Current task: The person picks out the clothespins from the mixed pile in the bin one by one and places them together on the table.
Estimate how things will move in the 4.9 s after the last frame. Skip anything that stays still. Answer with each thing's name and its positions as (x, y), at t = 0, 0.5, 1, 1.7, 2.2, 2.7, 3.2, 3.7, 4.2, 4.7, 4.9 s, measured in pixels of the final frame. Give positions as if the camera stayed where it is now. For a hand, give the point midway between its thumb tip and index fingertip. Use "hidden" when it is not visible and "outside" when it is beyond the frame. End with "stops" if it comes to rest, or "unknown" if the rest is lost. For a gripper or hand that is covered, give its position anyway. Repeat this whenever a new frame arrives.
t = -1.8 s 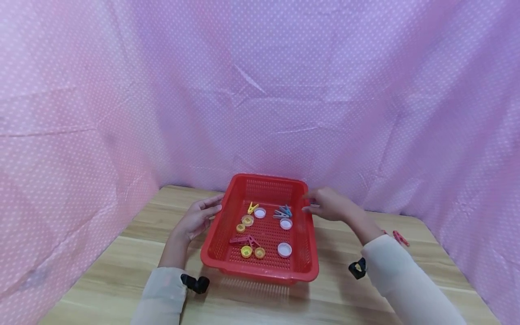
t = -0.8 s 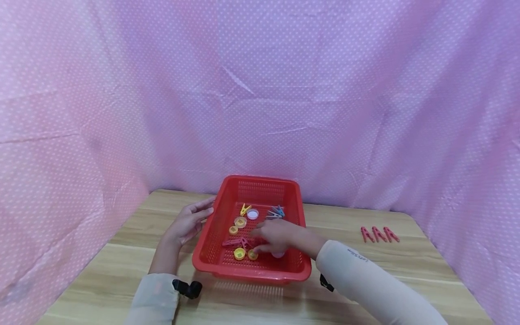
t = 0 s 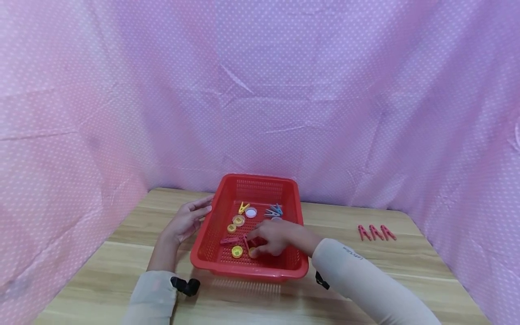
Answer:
red clothespin: (246, 243) (249, 244) (256, 238) (253, 240) (251, 238) (255, 224) (270, 214) (295, 208) (321, 205) (339, 207) (341, 212)
right hand: (245, 252) (244, 251) (253, 250) (251, 246) (248, 243) (251, 229) (270, 218) (292, 213) (318, 209) (336, 211) (339, 216)

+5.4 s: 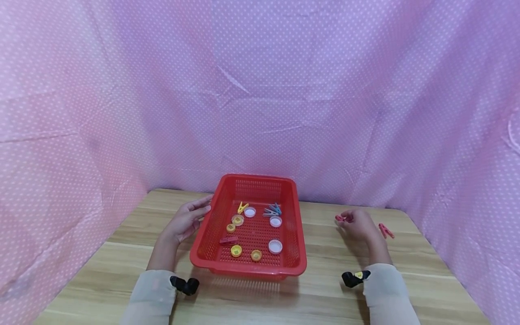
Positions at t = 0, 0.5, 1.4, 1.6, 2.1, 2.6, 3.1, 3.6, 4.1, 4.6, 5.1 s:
red clothespin: (340, 218) (341, 224) (346, 226) stops
right hand: (340, 223) (338, 231) (346, 233) (346, 232) (344, 215) (333, 204) (308, 193) (282, 196) (270, 204) (266, 209) (262, 216)

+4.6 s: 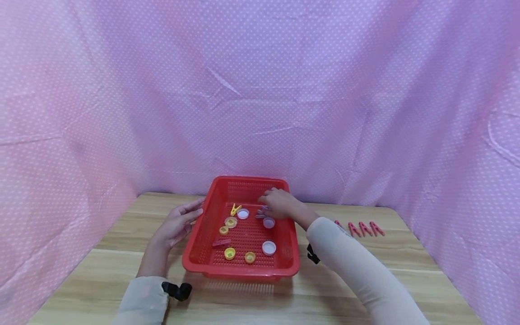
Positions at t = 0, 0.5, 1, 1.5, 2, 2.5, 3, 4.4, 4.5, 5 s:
grey clothespin: (262, 215) (261, 215) (259, 215) (253, 229) (248, 239) (248, 240) (247, 236) (251, 233) stops
blue clothespin: hidden hidden hidden (257, 226) (249, 235) (249, 234) (242, 233) (244, 238) stops
right hand: (258, 210) (255, 217) (256, 225) (248, 239) (242, 245) (243, 244) (244, 246) (250, 238) stops

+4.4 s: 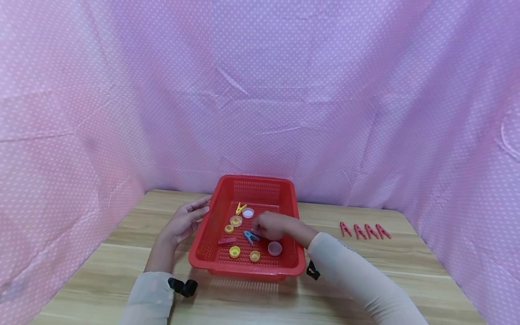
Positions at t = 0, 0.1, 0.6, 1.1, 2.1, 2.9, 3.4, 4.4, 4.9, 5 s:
grey clothespin: (257, 232) (257, 231) (257, 233) (254, 233) (249, 226) (263, 211) (286, 203) (327, 211) (345, 214) (349, 215)
right hand: (255, 237) (256, 236) (254, 239) (251, 235) (245, 230) (257, 217) (281, 208) (320, 213) (339, 216) (344, 217)

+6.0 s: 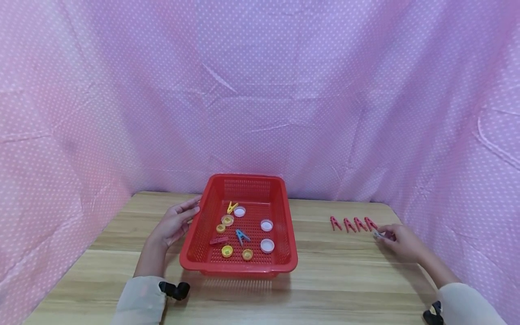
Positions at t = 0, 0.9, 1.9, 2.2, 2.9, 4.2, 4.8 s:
right hand: (378, 239) (378, 246) (354, 218) (328, 209) (284, 210) (236, 242) (240, 249)

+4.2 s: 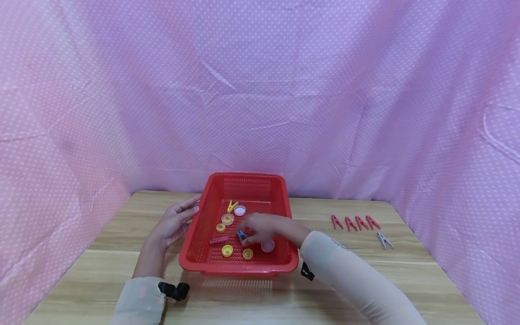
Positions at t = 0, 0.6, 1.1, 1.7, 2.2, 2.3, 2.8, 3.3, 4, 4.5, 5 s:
blue clothespin: (242, 236) (249, 237) (249, 233) (243, 231) (260, 216) (265, 212) (289, 202) (319, 204) (355, 214) (367, 225) (370, 237)
right hand: (236, 242) (240, 248) (240, 245) (236, 237) (255, 223) (259, 219) (284, 208) (314, 208) (352, 216) (363, 227) (366, 240)

